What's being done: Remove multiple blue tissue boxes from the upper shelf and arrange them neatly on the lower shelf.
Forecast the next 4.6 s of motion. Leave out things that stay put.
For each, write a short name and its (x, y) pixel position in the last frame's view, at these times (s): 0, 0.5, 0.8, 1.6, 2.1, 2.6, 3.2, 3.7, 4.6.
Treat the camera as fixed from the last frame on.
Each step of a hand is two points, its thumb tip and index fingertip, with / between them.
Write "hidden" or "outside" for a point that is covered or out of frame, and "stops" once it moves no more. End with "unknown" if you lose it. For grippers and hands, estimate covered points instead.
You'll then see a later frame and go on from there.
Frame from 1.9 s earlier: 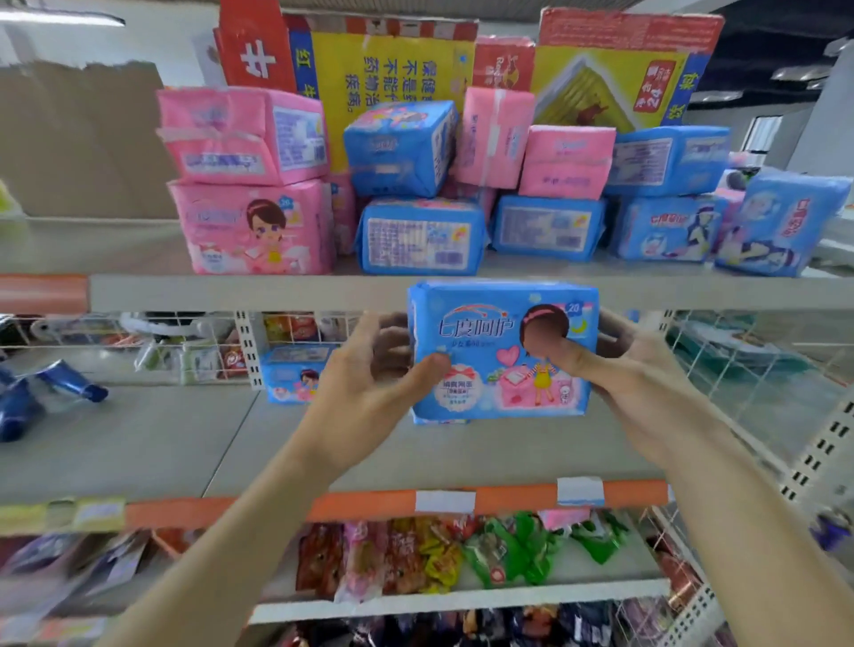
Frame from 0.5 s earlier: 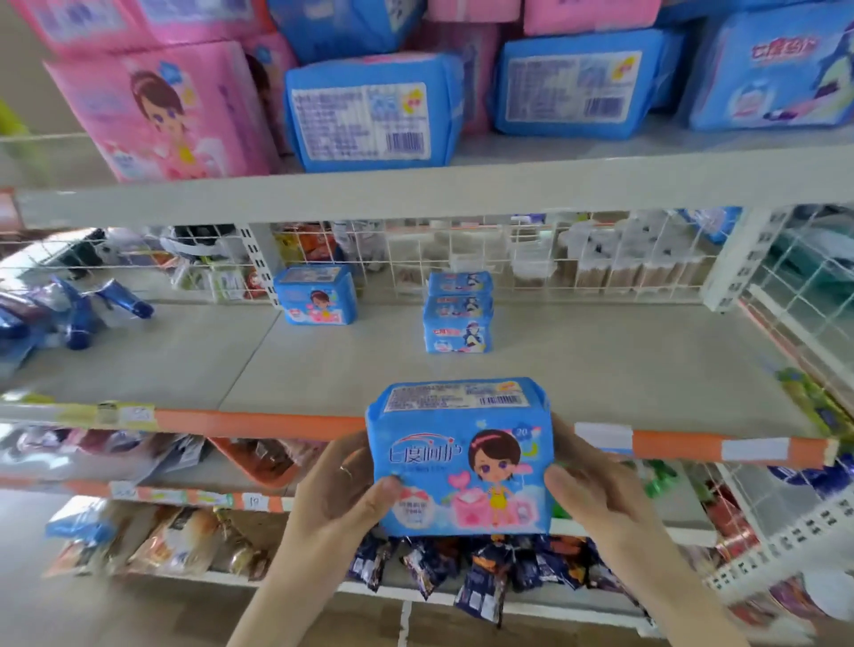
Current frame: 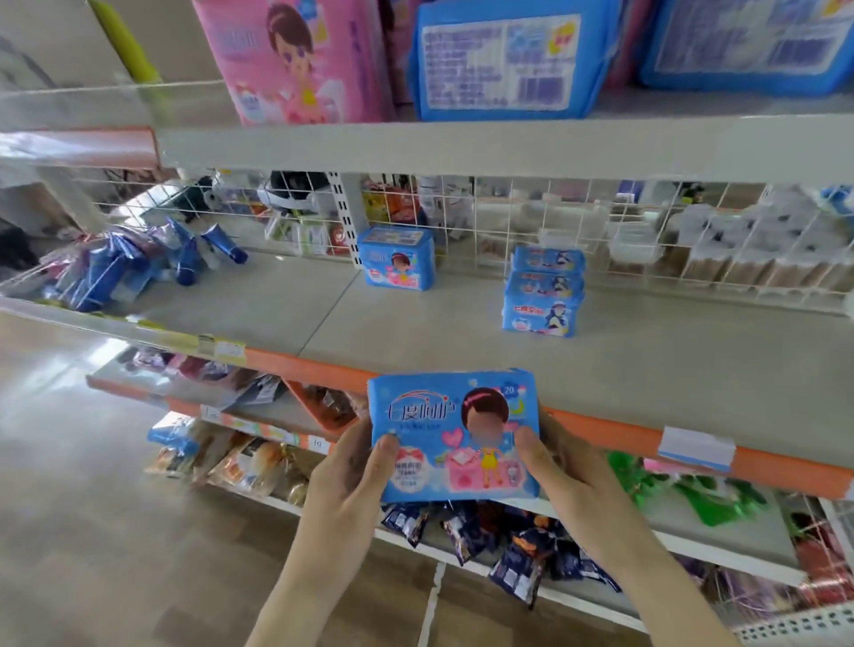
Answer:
blue tissue pack with cartoon girl: (455, 436) (320, 402) (277, 393) (345, 317) (379, 313) (377, 297) (373, 289) (386, 279) (388, 274)
left hand: (393, 446)/(406, 419) (269, 410)/(293, 391) (224, 399)/(247, 378) (310, 339)/(322, 320) (347, 336)/(350, 311) (343, 314)/(349, 294) (347, 296)/(351, 282) (360, 288)/(362, 272) (366, 282)/(362, 258)
right hand: (517, 429)/(486, 399) (353, 398)/(343, 371) (301, 397)/(300, 377) (380, 321)/(372, 284) (408, 318)/(412, 283) (396, 311)/(407, 280) (373, 295)/(391, 281) (385, 287)/(405, 277) (394, 287)/(410, 272)

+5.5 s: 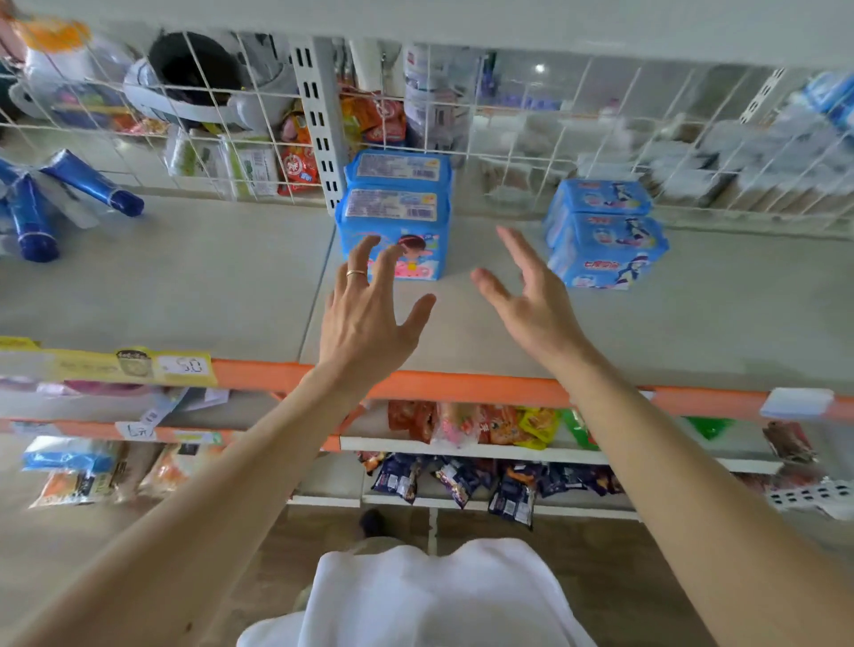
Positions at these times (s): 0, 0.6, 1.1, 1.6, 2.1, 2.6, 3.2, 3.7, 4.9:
small light blue tissue pack: hidden hidden hidden outside outside outside outside hidden (852, 622)
left hand: (427, 295)/(399, 247) (608, 440)/(556, 342) (652, 530)/(574, 346) outside/(845, 406) outside outside outside unknown
right hand: (473, 268)/(500, 223) (672, 389)/(669, 290) (758, 463)/(740, 262) outside unknown

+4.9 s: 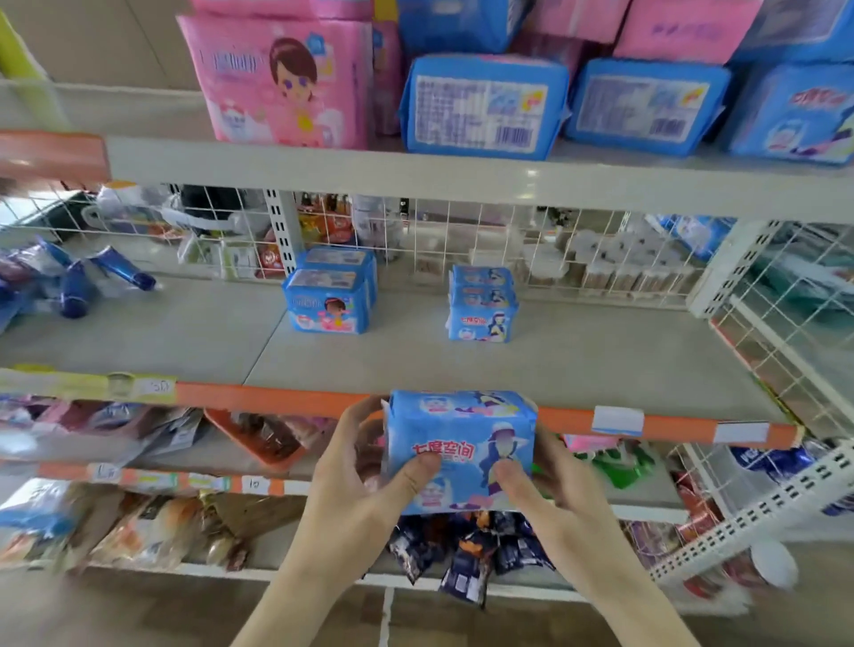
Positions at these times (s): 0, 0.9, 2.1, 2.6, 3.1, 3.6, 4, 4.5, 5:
small light blue tissue pack: (460, 450) (513, 423) (584, 345) (579, 304) (552, 297) (550, 287) (538, 293) (538, 290) (543, 296)
left hand: (444, 467)/(398, 404) (489, 426)/(482, 394) (565, 353)/(551, 337) (560, 308)/(555, 301) (542, 292)/(539, 294) (550, 285)/(543, 277) (502, 333)/(497, 277) (491, 332)/(494, 280) (526, 334)/(518, 294)
right hand: (490, 464)/(491, 417) (542, 424)/(535, 400) (602, 365)/(608, 331) (587, 325)/(599, 297) (556, 307)/(561, 300) (548, 307)/(560, 290) (545, 311)/(552, 276) (554, 301)/(543, 278) (548, 318)/(554, 287)

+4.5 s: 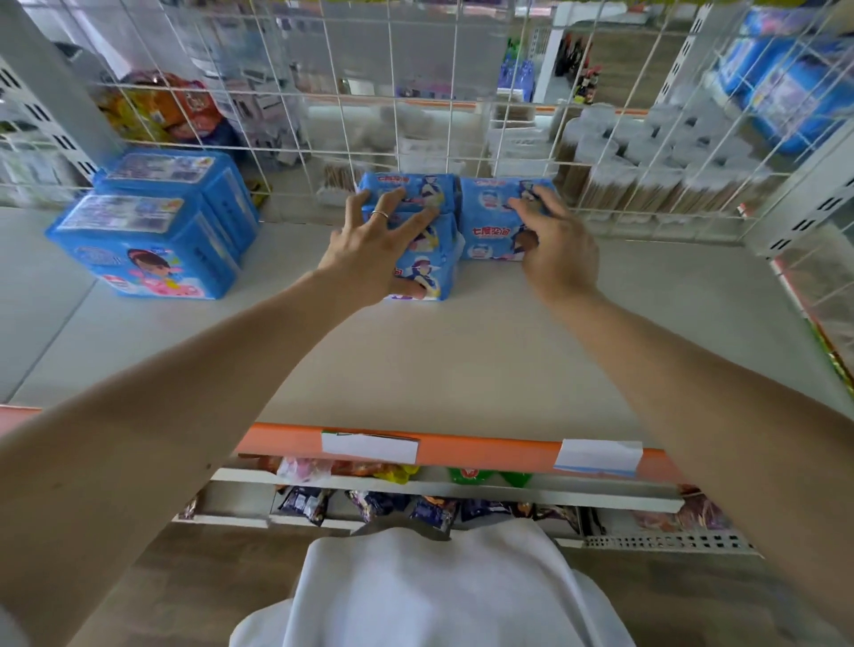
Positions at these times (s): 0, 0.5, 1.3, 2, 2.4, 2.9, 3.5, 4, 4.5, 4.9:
left hand: (421, 291)/(427, 204) (454, 318)/(447, 241) outside/(616, 554) unknown
right hand: (527, 237)/(512, 197) (496, 289)/(513, 228) outside unknown

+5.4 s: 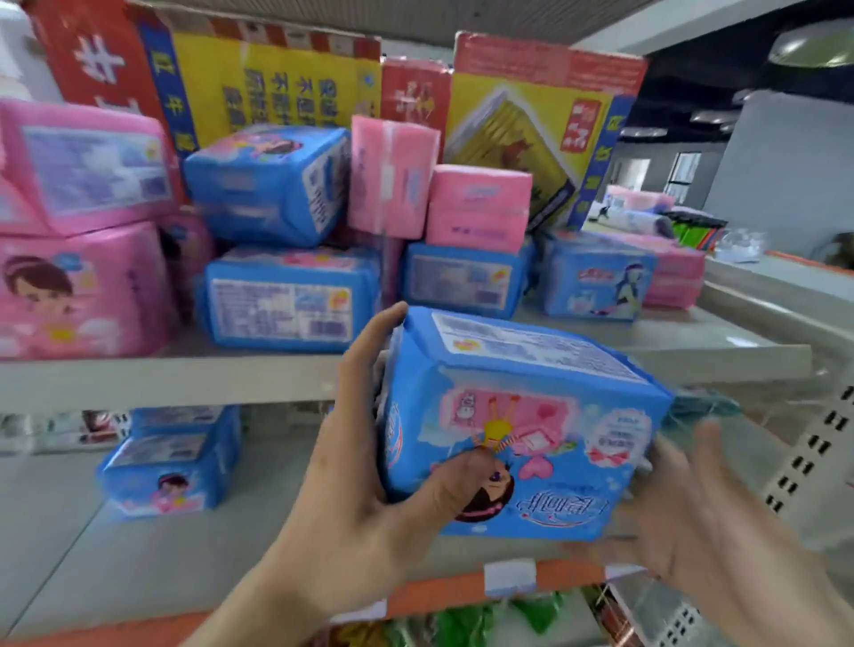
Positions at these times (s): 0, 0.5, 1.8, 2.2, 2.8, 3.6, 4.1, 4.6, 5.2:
blue tissue pack with cartoon girl: (518, 424) (429, 638) outside outside outside outside outside outside outside
left hand: (481, 459)/(425, 310) outside/(341, 572) outside/(427, 634) outside outside outside/(357, 640) outside outside outside

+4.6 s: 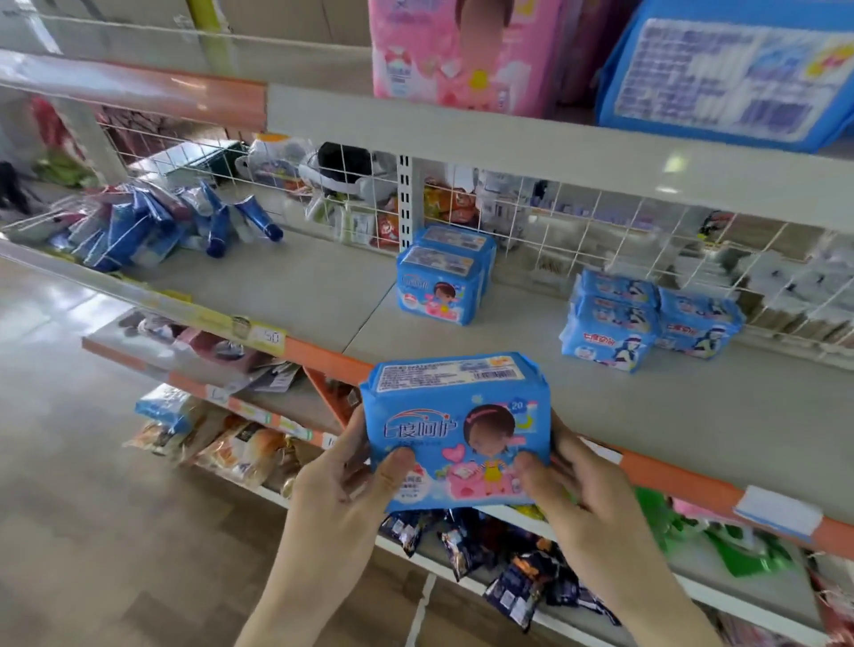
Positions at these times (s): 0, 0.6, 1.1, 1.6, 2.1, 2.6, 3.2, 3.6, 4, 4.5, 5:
blue tissue pack with cartoon girl: (458, 431) (419, 400) (418, 355) (411, 324) (420, 309) (427, 305) (430, 304) (425, 306) stops
left hand: (410, 466)/(401, 407) (371, 396)/(379, 366) (392, 379)/(386, 345) (381, 337)/(380, 297) (391, 322)/(393, 279) (399, 315)/(389, 283) (401, 314)/(388, 286) (397, 316)/(390, 281) (394, 311)/(387, 269) (475, 365)/(476, 317) (771, 599)/(774, 499)
right hand: (520, 457)/(509, 415) (458, 422)/(461, 392) (452, 359)/(457, 336) (427, 343)/(442, 329) (425, 327)/(449, 317) (441, 326)/(455, 313) (443, 323)/(460, 311) (434, 323)/(461, 305) (424, 326)/(478, 297) (489, 367)/(537, 334) outside

